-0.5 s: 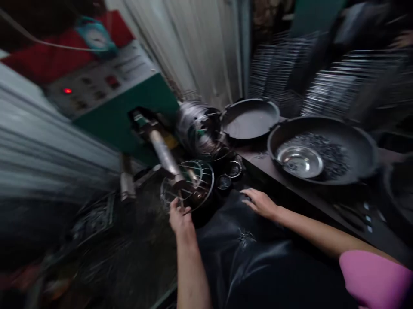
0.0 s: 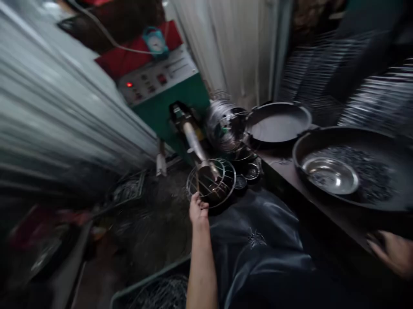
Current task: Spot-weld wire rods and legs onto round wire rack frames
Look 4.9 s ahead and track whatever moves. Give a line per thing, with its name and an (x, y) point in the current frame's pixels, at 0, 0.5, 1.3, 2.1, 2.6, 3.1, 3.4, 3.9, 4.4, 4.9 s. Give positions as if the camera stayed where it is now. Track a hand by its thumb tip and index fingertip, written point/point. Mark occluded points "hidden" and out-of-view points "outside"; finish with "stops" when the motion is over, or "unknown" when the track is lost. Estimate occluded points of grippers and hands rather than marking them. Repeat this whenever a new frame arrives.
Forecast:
round wire rack: (206, 182) (208, 188) (202, 188) (196, 187) (201, 186) (200, 186) (200, 189) (203, 192) (207, 189) (200, 185)
long-nose pliers: hidden hidden (221, 225) (219, 208) (219, 218) (217, 210) (216, 212) (216, 209) (215, 211) (229, 203)

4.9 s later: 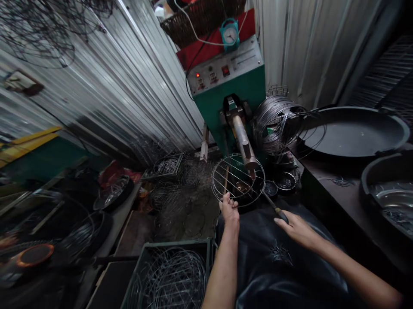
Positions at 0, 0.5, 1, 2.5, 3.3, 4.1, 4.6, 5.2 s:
round wire rack: (238, 180) (230, 180) (231, 181) (243, 191) (244, 187) (240, 185) (241, 186) (242, 179)
long-nose pliers: (276, 209) (271, 197) (266, 194) (300, 222) hidden hidden hidden hidden
left hand: (228, 192)/(225, 200) (223, 192)/(216, 199) (224, 192)/(217, 200) (230, 202)/(221, 207) (230, 195)/(225, 201) (227, 194)/(221, 200) (227, 195)/(222, 202) (227, 185)/(224, 191)
right hand: (275, 215)/(278, 220) (272, 205)/(273, 208) (267, 203)/(270, 205) (302, 231)/(299, 227) unknown

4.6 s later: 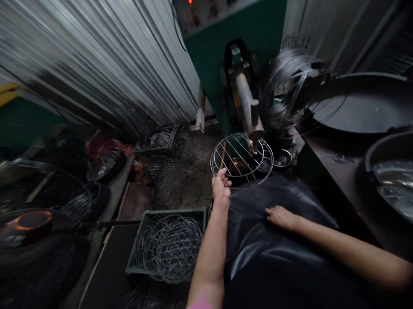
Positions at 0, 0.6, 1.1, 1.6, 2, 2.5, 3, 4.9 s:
round wire rack: (242, 160) (243, 153) (244, 152) (245, 153) (243, 152) (242, 151) (242, 150) (236, 159)
short bent wire leg: hidden hidden (267, 160) (275, 160) (261, 162) (259, 160) (257, 156) hidden
left hand: (226, 169)/(220, 176) (227, 159)/(222, 166) (230, 158)/(225, 165) (230, 158)/(224, 166) (227, 158)/(222, 166) (227, 157)/(221, 165) (227, 154)/(222, 161) (217, 160)/(211, 167)
right hand: (271, 218)/(272, 223) (276, 208)/(275, 211) (267, 161)/(264, 161) (277, 162)/(275, 162) (261, 164)/(261, 166) (259, 162)/(258, 163) (259, 157)/(258, 159) (269, 217)/(270, 221)

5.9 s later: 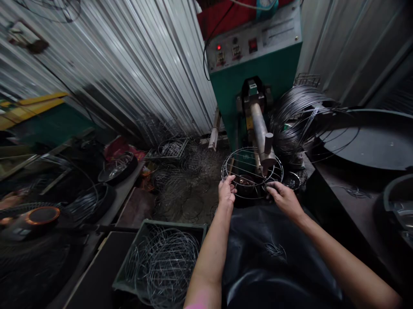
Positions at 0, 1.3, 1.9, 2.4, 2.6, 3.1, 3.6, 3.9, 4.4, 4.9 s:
short bent wire leg: hidden hidden hidden (272, 192) (265, 186) (267, 184) (266, 180) (265, 179) hidden hidden
right hand: (266, 187)/(264, 187) (268, 180)/(266, 183) (274, 258)/(275, 262) (274, 196)/(270, 194) (265, 186)/(262, 186) (267, 186)/(264, 186) (268, 183)/(265, 183) (267, 181)/(264, 183) (270, 251)/(275, 257) (283, 256)/(280, 258)

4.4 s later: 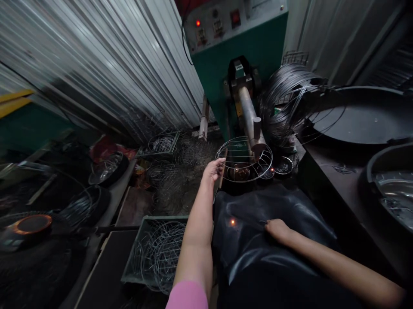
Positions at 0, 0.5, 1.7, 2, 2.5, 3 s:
left hand: (226, 158)/(221, 162) (223, 164)/(218, 170) (228, 163)/(221, 166) (229, 162)/(222, 166) stops
right hand: (266, 230)/(271, 234) (278, 232)/(275, 235) (259, 173)/(257, 173) (261, 169)/(260, 169) stops

